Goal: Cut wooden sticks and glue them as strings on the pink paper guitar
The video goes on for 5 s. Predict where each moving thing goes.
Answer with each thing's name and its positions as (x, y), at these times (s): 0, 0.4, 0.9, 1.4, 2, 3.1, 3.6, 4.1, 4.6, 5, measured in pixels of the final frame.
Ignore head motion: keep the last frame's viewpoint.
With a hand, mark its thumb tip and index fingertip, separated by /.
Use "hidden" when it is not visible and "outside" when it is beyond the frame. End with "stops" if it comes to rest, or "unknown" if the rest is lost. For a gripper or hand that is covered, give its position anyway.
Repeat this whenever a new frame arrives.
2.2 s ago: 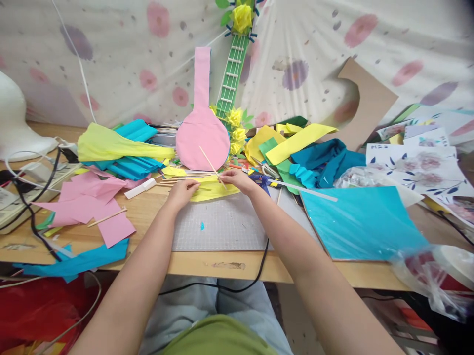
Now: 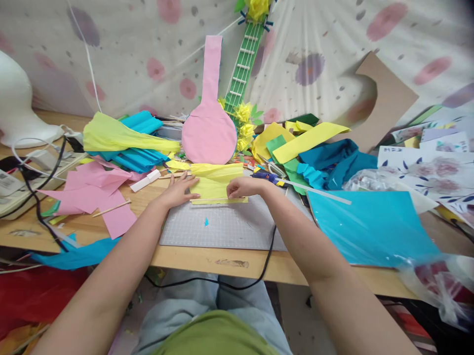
right hand: (232, 200)/(232, 201) (232, 200)/(232, 201) (233, 199)/(231, 200) (232, 200)/(232, 201) (232, 199)/(232, 202) (243, 200)/(244, 201) (244, 199)/(243, 200) (243, 195)/(240, 195) (236, 199)/(237, 197) (235, 201)/(238, 200)

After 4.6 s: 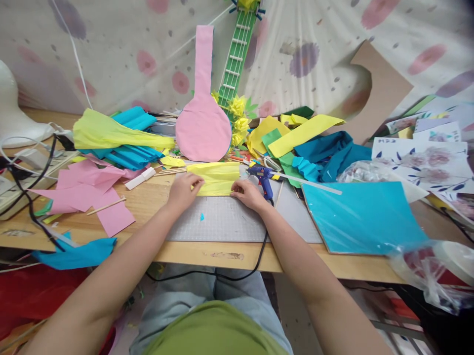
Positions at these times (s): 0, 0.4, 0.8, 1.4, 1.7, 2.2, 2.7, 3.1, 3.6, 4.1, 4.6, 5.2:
left hand: (203, 184)/(203, 185) (210, 194)/(211, 196) (210, 193)/(211, 196) (209, 195)/(210, 196) (208, 194)/(210, 195) (209, 193)/(209, 193) (187, 174)/(190, 171) (212, 196)/(212, 197) (212, 193)/(212, 195) (211, 193)/(211, 193) (221, 202)/(224, 197) (221, 200)/(223, 193)
right hand: (231, 193)/(233, 192) (231, 196)/(233, 195) (228, 193)/(228, 193) (223, 196)/(224, 196) (222, 197)/(223, 196) (221, 196)/(222, 196) (222, 195)/(223, 197) (222, 195)/(223, 196) (224, 196)/(223, 195) (226, 194)/(228, 195) stops

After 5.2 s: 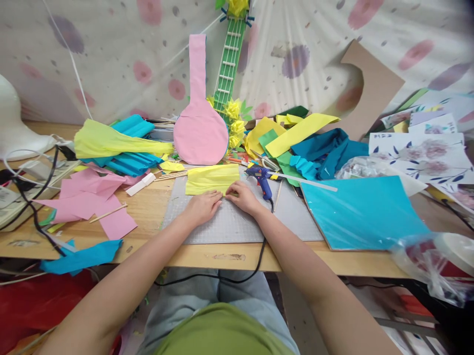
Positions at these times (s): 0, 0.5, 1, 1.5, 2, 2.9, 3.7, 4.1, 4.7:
left hand: (221, 202)/(223, 195) (222, 203)/(224, 193) (222, 200)/(224, 192) (194, 184)/(199, 175) (221, 202)/(221, 197) (213, 199)/(214, 193) (205, 197)/(210, 190) (204, 198)/(209, 189) (214, 205)/(213, 192)
right hand: (227, 195)/(228, 195) (228, 192)/(228, 193) (227, 194)/(228, 195) (227, 194)/(228, 196) (227, 194)/(228, 196) (228, 195)/(228, 196) (215, 196)/(215, 197) stops

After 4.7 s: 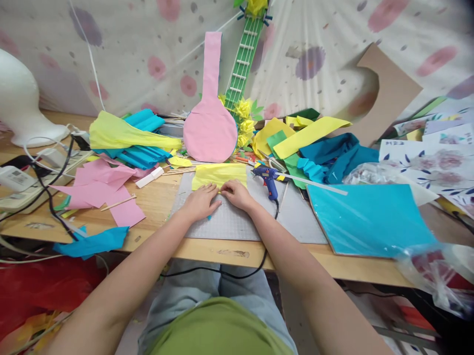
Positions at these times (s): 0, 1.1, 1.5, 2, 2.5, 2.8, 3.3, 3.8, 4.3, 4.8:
blue hot glue gun: (267, 175) (267, 175) (267, 175) (267, 175) (268, 176) (278, 164) (241, 174) (239, 175) (236, 175) (226, 173)
left hand: (220, 202)/(219, 189) (223, 205)/(221, 190) (220, 199)/(223, 188) (220, 199)/(223, 197) (219, 198)/(222, 199) (219, 198)/(222, 199) (215, 193)/(218, 188) (200, 187)/(188, 173) (207, 189)/(192, 171) (207, 190)/(191, 171)
right hand: (223, 191)/(221, 192) (230, 187)/(225, 182) (229, 188)/(226, 181) (237, 183)/(236, 178) (263, 183)/(268, 183) (270, 170)/(267, 173) (239, 176)/(237, 181) (237, 178)/(235, 182) (233, 180)/(232, 181) (222, 179)/(223, 181)

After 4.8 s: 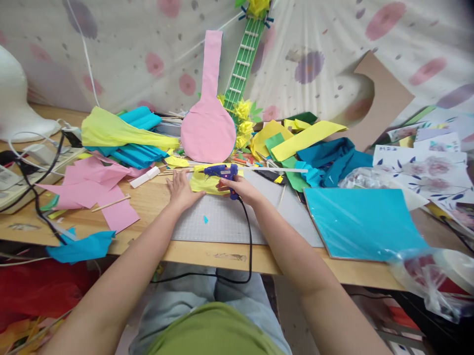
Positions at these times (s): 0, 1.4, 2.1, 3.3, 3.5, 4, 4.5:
blue hot glue gun: (224, 175) (207, 171) (220, 173) (263, 177) (273, 167) (264, 174) (266, 176)
right hand: (220, 180)/(220, 182) (202, 183)/(213, 184) (218, 186)/(228, 183) (262, 187)/(267, 185) (267, 173)/(270, 176) (258, 179)/(265, 180) (234, 194)/(233, 196)

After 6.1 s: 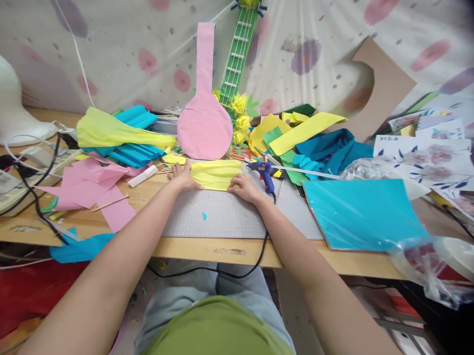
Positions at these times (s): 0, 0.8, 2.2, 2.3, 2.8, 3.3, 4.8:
right hand: (228, 189)/(229, 190) (223, 187)/(224, 175) (225, 179)/(229, 172) (225, 180)/(227, 172) (224, 181)/(224, 170) (221, 174)/(217, 163) (243, 177)/(235, 177)

